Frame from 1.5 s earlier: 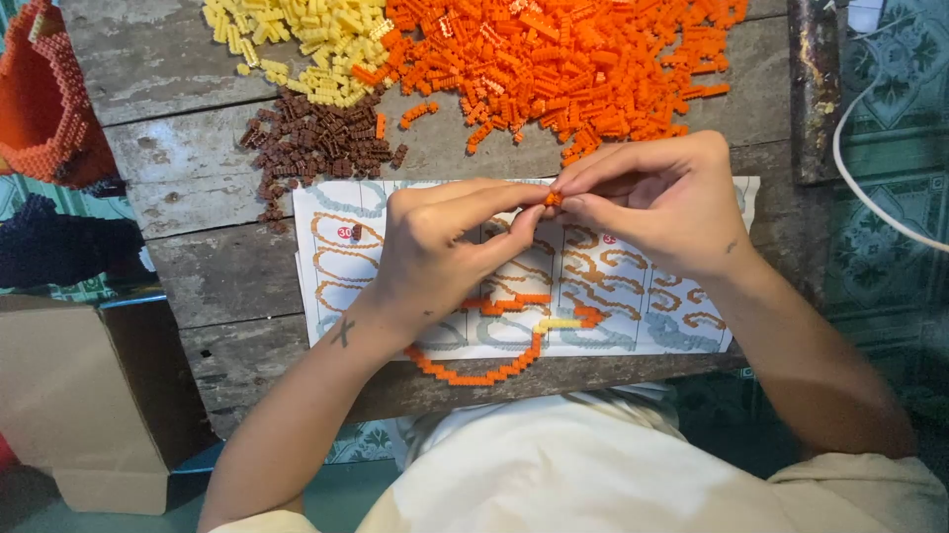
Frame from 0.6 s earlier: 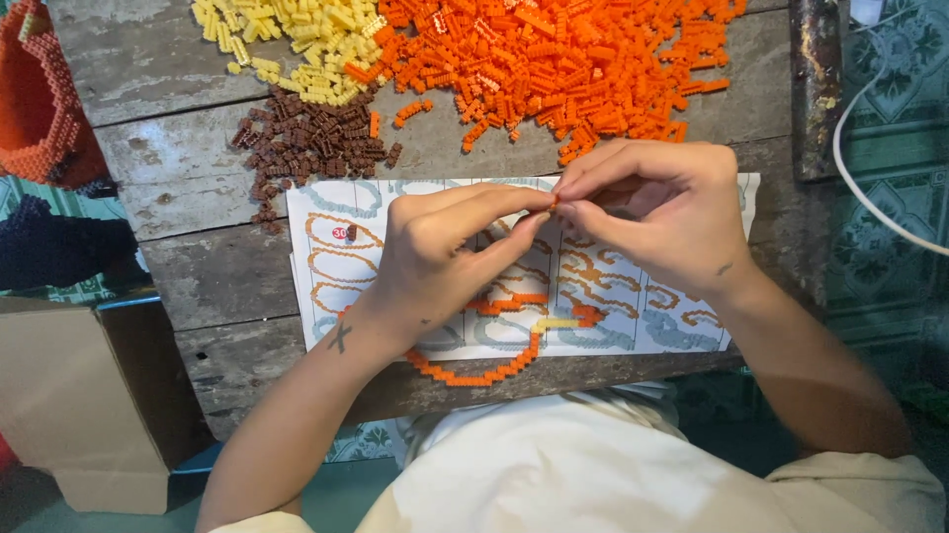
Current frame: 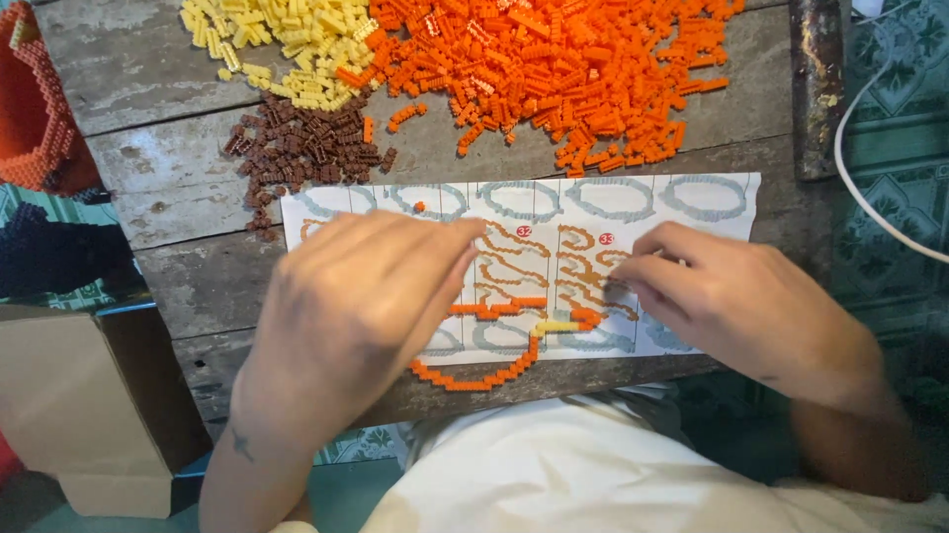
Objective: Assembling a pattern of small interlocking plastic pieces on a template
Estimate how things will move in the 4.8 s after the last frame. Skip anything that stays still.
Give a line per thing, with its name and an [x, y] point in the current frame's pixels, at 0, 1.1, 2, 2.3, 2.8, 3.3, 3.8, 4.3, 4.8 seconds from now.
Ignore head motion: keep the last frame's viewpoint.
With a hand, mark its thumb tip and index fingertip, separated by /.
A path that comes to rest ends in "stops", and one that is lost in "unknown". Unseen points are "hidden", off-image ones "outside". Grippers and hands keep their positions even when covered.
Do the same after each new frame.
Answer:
small orange brick piece: hidden [597, 326] [604, 305] [603, 305] [603, 303] [599, 305] [599, 302] [604, 297] [567, 314]
left hand: [472, 253]/[479, 230] [493, 331]/[496, 328] [492, 332]/[497, 323] [486, 332]/[488, 327] [507, 327]/[509, 322] [507, 326]/[509, 322] [478, 323]/[488, 309] [505, 327]/[508, 321] [502, 329]/[508, 321]
right hand: [641, 294]/[627, 277] [612, 341]/[596, 325] [614, 322]/[611, 307] [613, 323]/[609, 308] [613, 319]/[611, 307] [615, 319]/[612, 286] [607, 322]/[606, 302] [611, 312]/[611, 302] [575, 337]/[571, 317]

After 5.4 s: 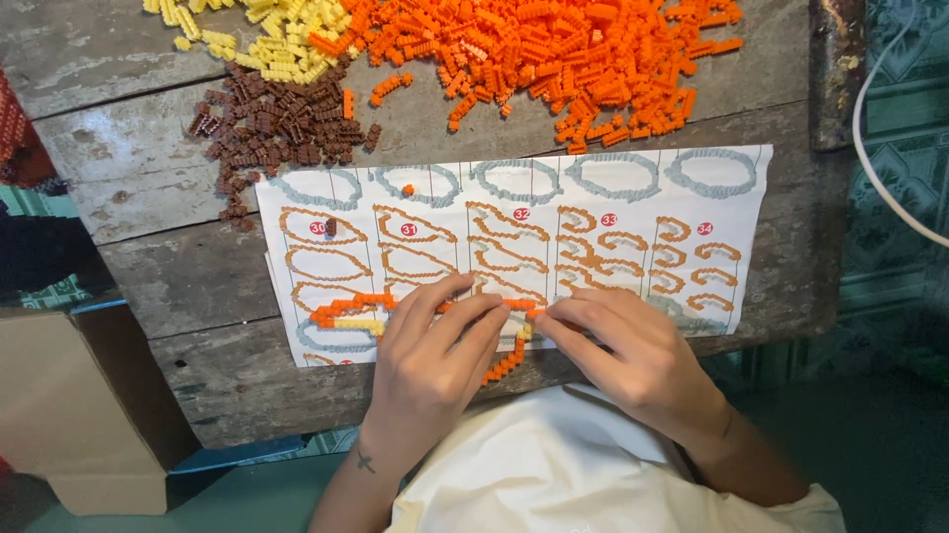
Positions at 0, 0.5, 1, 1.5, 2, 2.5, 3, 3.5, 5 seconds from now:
orange and yellow brick outline: [454, 327] [453, 328] [451, 327] [452, 328] [453, 327] [451, 325] [453, 328] [454, 330] [486, 289]
left hand: [498, 319]/[502, 309] [496, 316]/[503, 310] [499, 314]/[502, 309] [498, 316]/[502, 309] [497, 313]/[504, 308] [498, 312]/[505, 307] [493, 315]/[496, 308] [339, 345]/[376, 313] unknown
right hand: [551, 331]/[541, 317] [551, 332]/[539, 316] [545, 326]/[540, 315] [541, 323]/[542, 317] [565, 343]/[576, 326] [560, 339]/[573, 328] [568, 341]/[581, 330] [573, 338]/[582, 330] [608, 306]/[620, 289]

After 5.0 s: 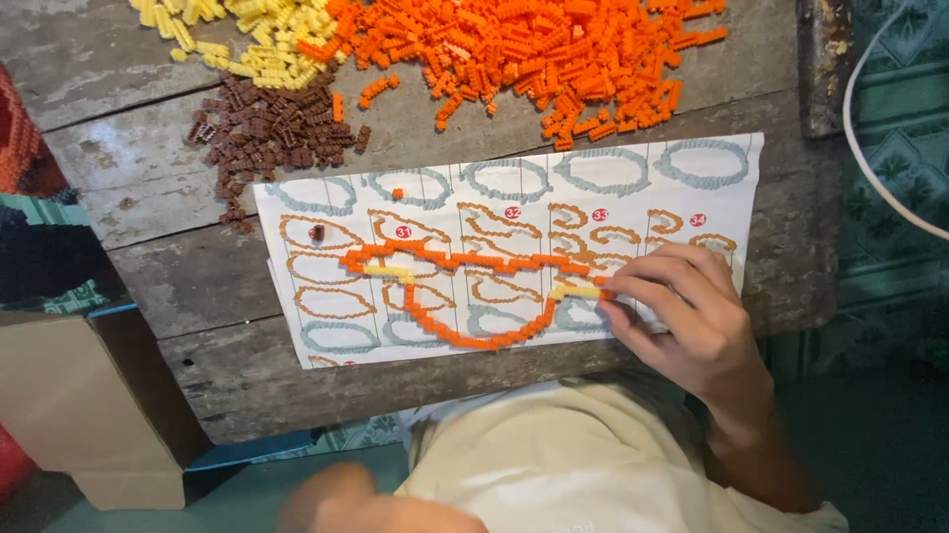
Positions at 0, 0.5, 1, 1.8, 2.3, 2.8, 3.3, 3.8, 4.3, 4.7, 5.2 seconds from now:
orange and yellow brick outline: [479, 287] [480, 287] [480, 288] [479, 290] [481, 287] [487, 282] [486, 282] [498, 286] [533, 309] [504, 313] [476, 277]
right hand: [600, 301]/[611, 284] [602, 297]/[610, 278] [603, 297]/[609, 280] [602, 296]/[609, 281] [603, 296]/[611, 282] [610, 291]/[614, 277] [609, 295]/[613, 280] [608, 295]/[608, 262] [626, 290]/[618, 278] [592, 207]/[599, 227] [635, 139]/[581, 141]

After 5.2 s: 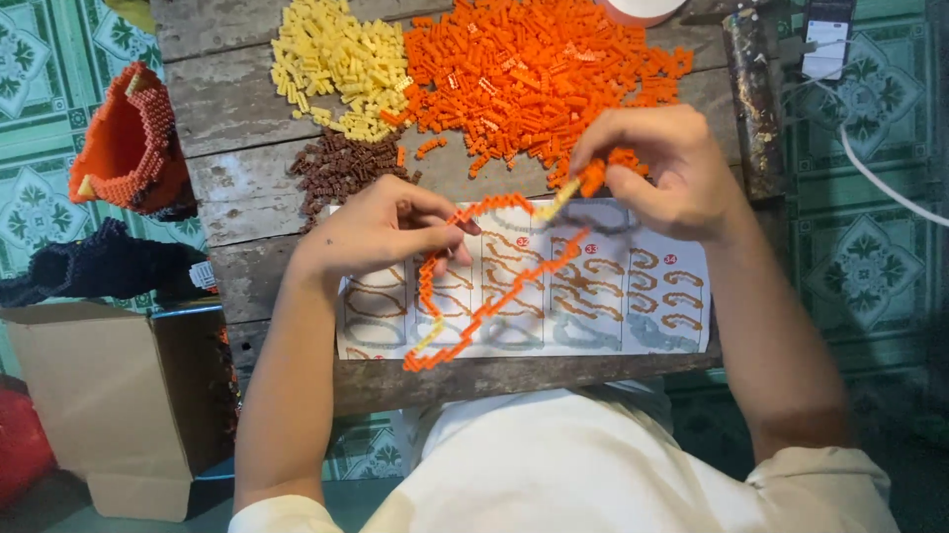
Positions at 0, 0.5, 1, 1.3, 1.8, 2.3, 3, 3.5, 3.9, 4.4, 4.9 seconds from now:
orange and yellow brick outline: [492, 271] [501, 286] [504, 283] [492, 293] [484, 285] stops
short orange and yellow brick segment: hidden hidden hidden [562, 238] [504, 197] [479, 196] [491, 202] [474, 207] [492, 201] [493, 195] [495, 192]
left hand: [466, 239]/[474, 248] [500, 258]/[503, 256] [494, 248]/[506, 254] [505, 258]/[509, 249] [489, 222]/[520, 177] [494, 191]/[499, 178] [502, 198]/[518, 180] [497, 196]/[510, 185] [498, 203]/[512, 182] stops
right hand: [613, 176]/[575, 176] [517, 231]/[513, 257] [521, 228]/[506, 252] [534, 200]/[514, 219] [526, 173]/[529, 155] [520, 190]/[516, 167] [528, 174]/[516, 145] [524, 185]/[517, 170] [519, 190]/[510, 174] [520, 187]/[513, 166] [525, 175]/[514, 159]

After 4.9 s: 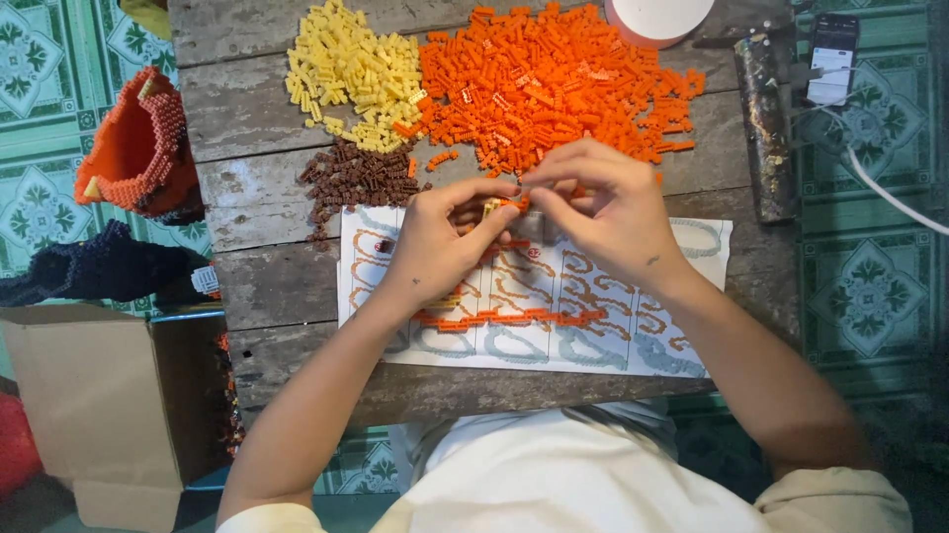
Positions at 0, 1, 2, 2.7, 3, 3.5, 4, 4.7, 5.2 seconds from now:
short orange and yellow brick segment: [504, 206] [498, 215] [518, 210] [517, 195] [519, 194] [522, 202] [501, 196] [512, 195] [496, 197]
left hand: [509, 211]/[519, 192] [510, 217]/[519, 200] [519, 218]/[532, 205] [511, 206]/[516, 190] [511, 201]/[520, 182] [510, 210]/[529, 185] [510, 207]/[512, 178] [508, 208]/[519, 179] [488, 204]/[485, 189]
right hand: [535, 190]/[525, 174] [531, 218]/[529, 199] [538, 190]/[539, 177] [541, 192]/[540, 176] [531, 193]/[520, 171] [550, 183]/[550, 166] [528, 201]/[525, 188] [525, 204]/[522, 186] [538, 164]/[529, 162]

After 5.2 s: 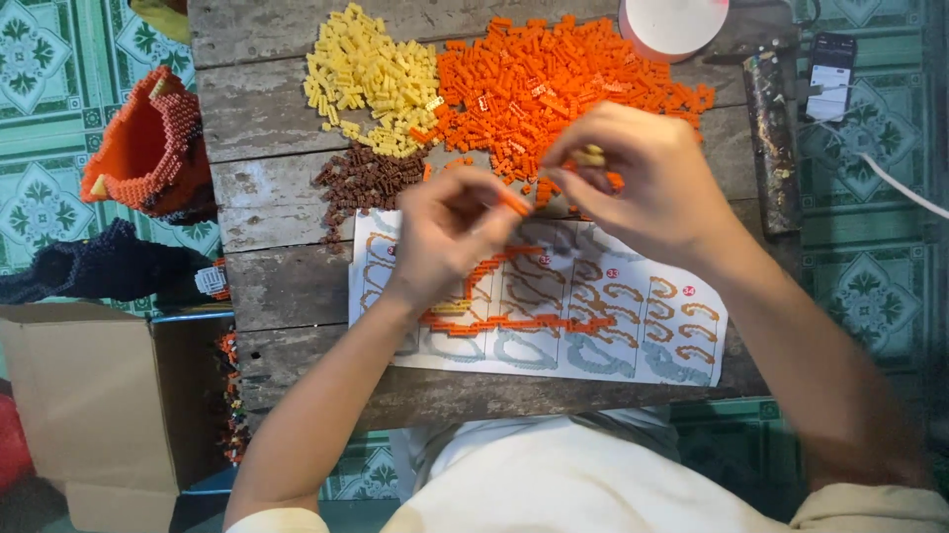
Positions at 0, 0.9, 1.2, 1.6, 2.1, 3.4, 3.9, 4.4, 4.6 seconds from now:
orange and yellow brick outline: [495, 303] [495, 303] [495, 303] [495, 303] [495, 303] [510, 306] [519, 303] [519, 303] [530, 311]
short orange and yellow brick segment: [513, 204] [470, 157] [531, 206] [531, 203] [535, 222] hidden hidden hidden hidden
left hand: [505, 211]/[503, 196] [474, 167]/[473, 144] [526, 209]/[531, 196] [530, 210]/[530, 192] [534, 228]/[538, 213] [468, 309]/[468, 293] [490, 305]/[492, 296] [493, 295]/[494, 295] [504, 305]/[502, 304]
right hand: [556, 173]/[547, 171] [484, 157]/[477, 147] [558, 187]/[560, 178] [546, 213]/[538, 203] [552, 231]/[543, 221] [497, 277]/[489, 263] [505, 281]/[505, 267] [500, 278]/[501, 265] [501, 265]/[502, 258]

